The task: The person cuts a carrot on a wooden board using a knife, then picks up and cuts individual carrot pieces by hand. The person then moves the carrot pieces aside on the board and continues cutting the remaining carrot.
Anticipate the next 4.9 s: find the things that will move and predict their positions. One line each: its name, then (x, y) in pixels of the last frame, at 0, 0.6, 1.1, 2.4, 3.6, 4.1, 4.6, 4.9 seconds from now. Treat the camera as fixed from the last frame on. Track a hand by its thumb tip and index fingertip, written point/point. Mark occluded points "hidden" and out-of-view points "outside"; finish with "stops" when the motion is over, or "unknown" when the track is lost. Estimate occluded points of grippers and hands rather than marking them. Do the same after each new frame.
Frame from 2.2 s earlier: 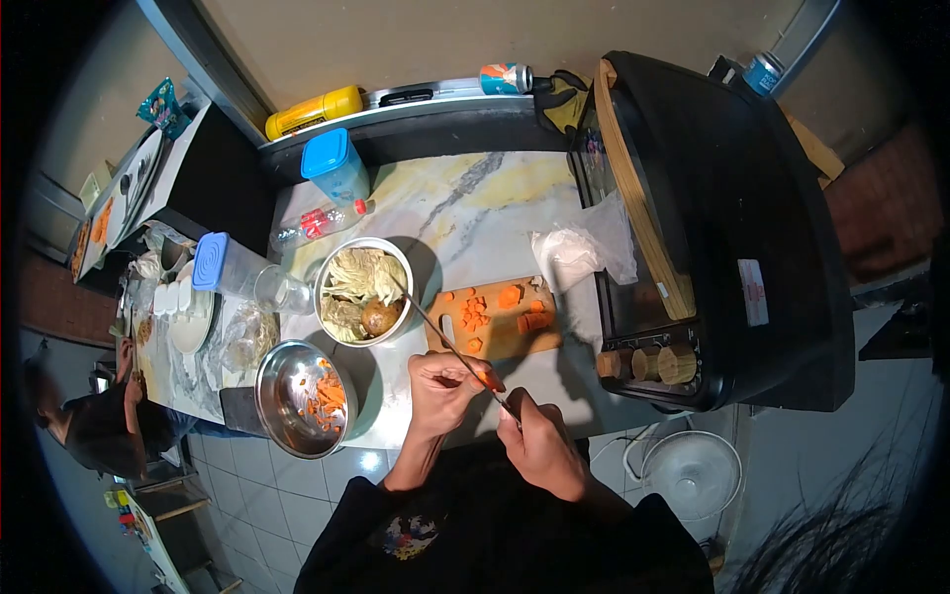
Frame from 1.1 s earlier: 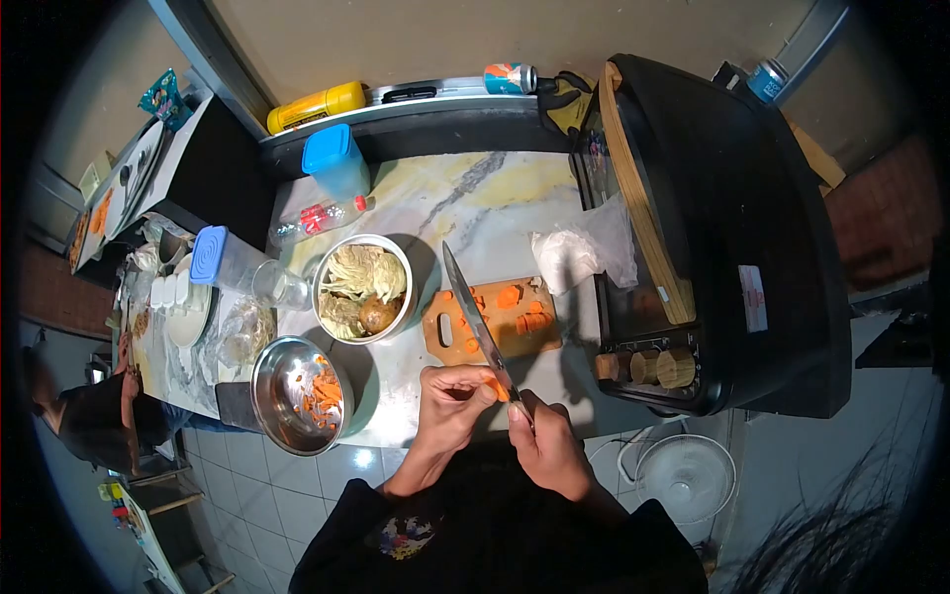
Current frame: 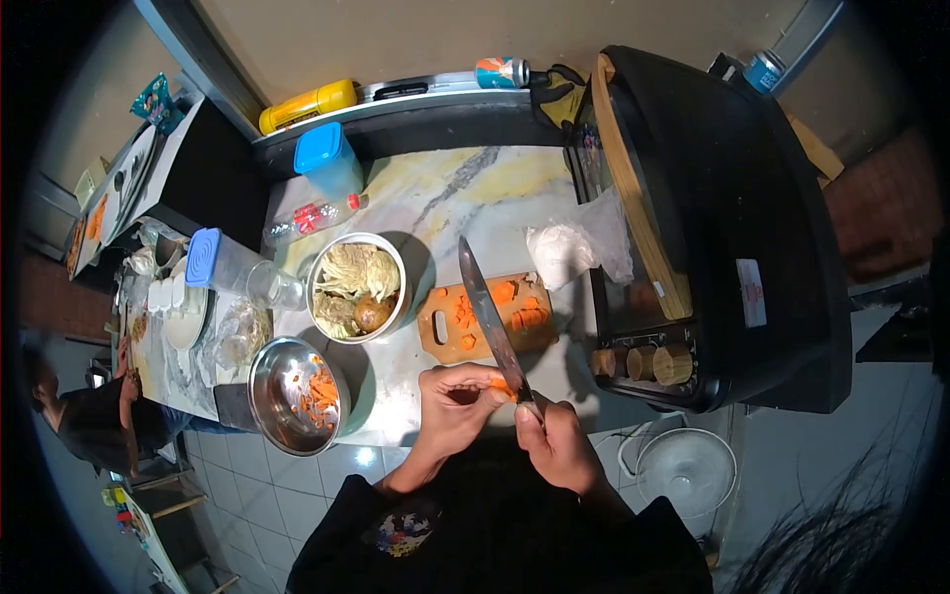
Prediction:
kitchen knife: (496, 330) (508, 326) (493, 320) (485, 334) (490, 332) (513, 309) (487, 327) (488, 324)
small carrot piece: (503, 388) (500, 374) (489, 362) (502, 383) (505, 374) (509, 367) (494, 375) (500, 375)
left hand: (508, 393)/(508, 379) (488, 366)/(502, 375) (462, 349)/(488, 361) (487, 372)/(488, 382) (491, 360)/(490, 366) (491, 362)/(506, 366) (478, 362)/(496, 368) (486, 365)/(487, 368)
right hand: (517, 415)/(521, 422) (525, 399)/(506, 406) (520, 392)/(506, 405) (531, 404)/(520, 418) (533, 398)/(523, 413) (536, 385)/(520, 394) (520, 397)/(507, 405) (526, 394)/(512, 407)

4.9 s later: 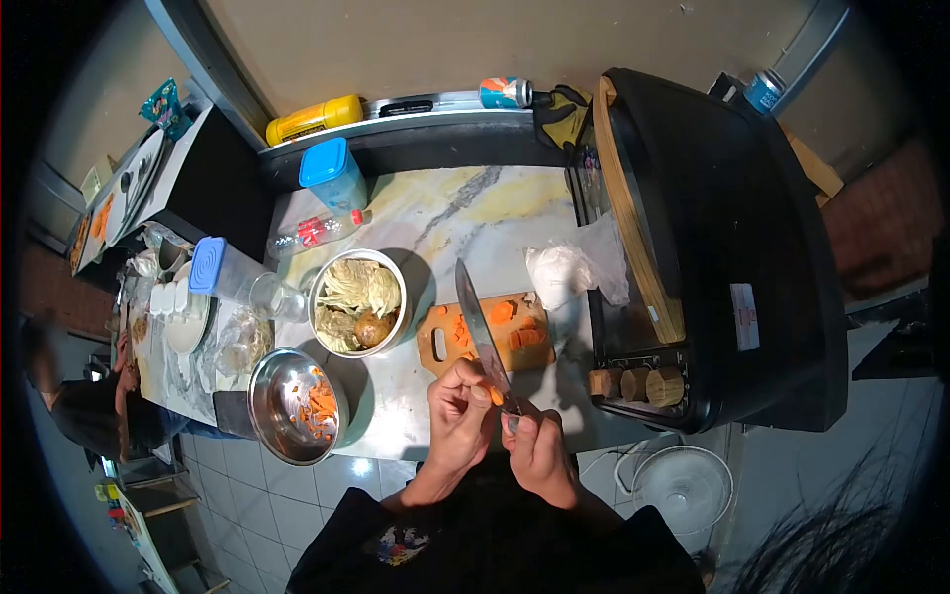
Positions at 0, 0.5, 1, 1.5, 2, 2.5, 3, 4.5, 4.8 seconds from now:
small carrot piece: (496, 395) (495, 382) (496, 379) (485, 378) (490, 380) (487, 374) (488, 374) (486, 376) (508, 397)
left hand: (482, 384)/(484, 388) (478, 369)/(489, 383) (483, 369)/(498, 371) (470, 368)/(484, 379) (482, 370)/(483, 360) (477, 372)/(491, 383) (481, 369)/(497, 377) (488, 377)/(493, 363) (503, 396)/(510, 385)

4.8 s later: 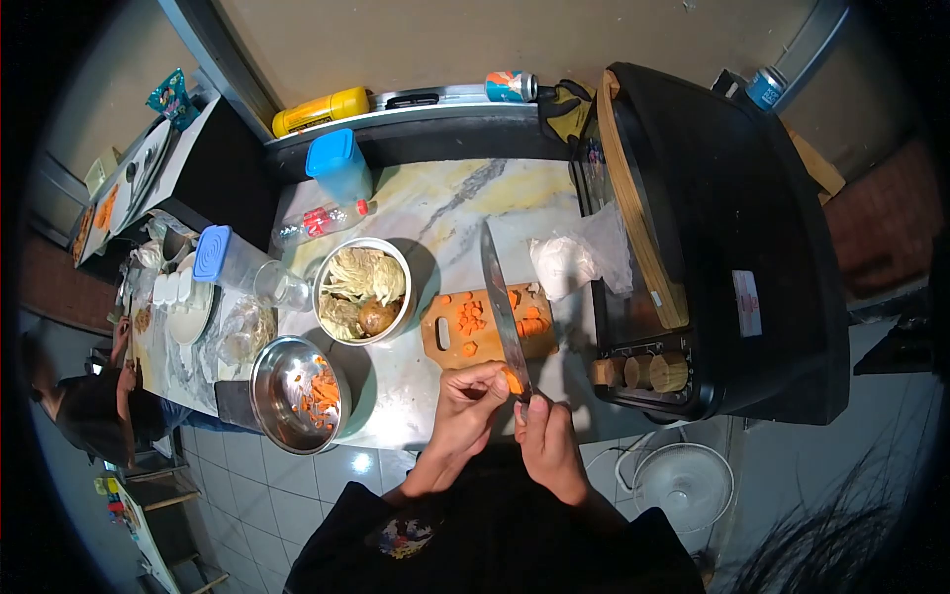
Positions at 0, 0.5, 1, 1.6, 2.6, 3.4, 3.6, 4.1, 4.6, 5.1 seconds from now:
kitchen knife: (505, 319) (490, 334) (502, 333) (508, 353) (466, 304) (467, 306) (464, 312) (457, 315) (447, 316) (475, 313)
small carrot piece: (512, 382) (488, 374) (509, 386) (522, 400) (459, 330) (466, 342) (462, 334) (454, 321) (453, 328) (474, 322)
left hand: (507, 380)/(515, 369) (480, 374)/(488, 371) (496, 386)/(504, 392) (516, 398)/(516, 378) (457, 326)/(463, 333) (458, 336)/(462, 333) (452, 329)/(459, 333) (446, 317)/(456, 321) (446, 324)/(444, 324) (469, 320)/(472, 307)
right hand: (529, 402)/(524, 418) (508, 417)/(523, 420) (522, 418)/(537, 416) (549, 416)/(541, 441) (475, 377)/(487, 383) (476, 373)/(489, 376) (471, 383)/(485, 387) (482, 382)/(481, 394) (484, 382)/(489, 384) (499, 366)/(498, 386)

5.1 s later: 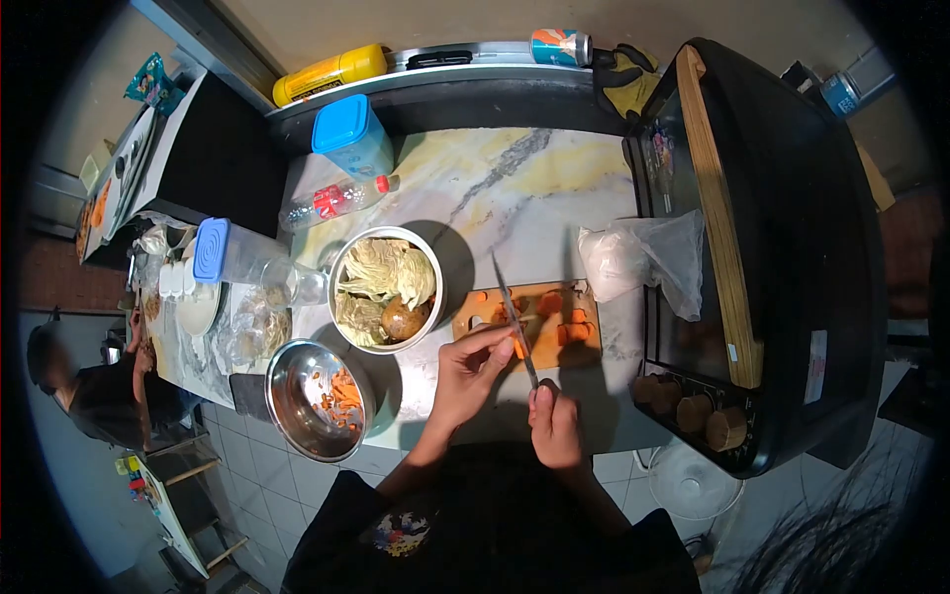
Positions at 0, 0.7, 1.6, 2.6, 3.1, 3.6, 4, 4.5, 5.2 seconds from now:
kitchen knife: (517, 324) (532, 320) (536, 329) (536, 329) (537, 330) (536, 331) (532, 331) (533, 319) (541, 318)
small carrot piece: (518, 346) (522, 324) hidden hidden hidden hidden hidden hidden hidden
left hand: (513, 345)/(516, 327) (514, 310)/(513, 285) (561, 250)/(589, 216) (584, 254)/(616, 224) (578, 256)/(609, 222) (571, 252)/(598, 214) (568, 246)/(593, 213) (496, 186)/(505, 168) (466, 232)/(469, 226)
right hand: (541, 389)/(537, 406) (548, 371)/(543, 380) (543, 371)/(543, 375) (542, 370)/(544, 379) (542, 370)/(543, 378) (543, 372)/(545, 378) (542, 371)/(544, 383) (538, 369)/(544, 375) (560, 374)/(552, 385)

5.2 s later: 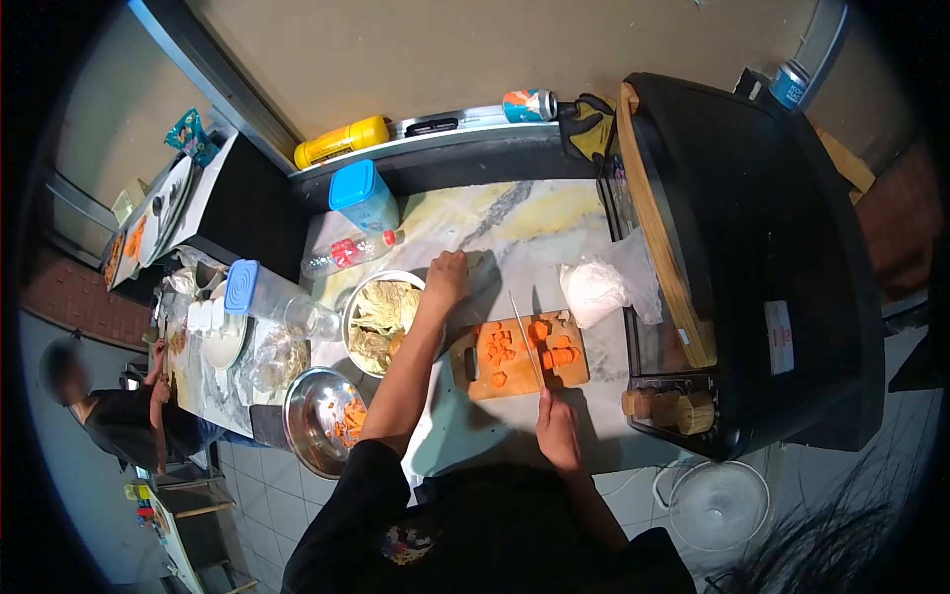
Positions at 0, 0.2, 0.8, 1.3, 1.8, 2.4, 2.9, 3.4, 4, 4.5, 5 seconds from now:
kitchen knife: (527, 343) (540, 344) stops
left hand: (460, 274)/(463, 270) (480, 291)/(488, 279) (521, 349)/(525, 337) (523, 352)/(522, 343) (517, 365)/(514, 358) (514, 360)/(515, 350) (491, 346)/(489, 337) (489, 346)/(488, 339) (483, 350)/(481, 334) (483, 355)/(483, 345) (496, 352)/(497, 333)

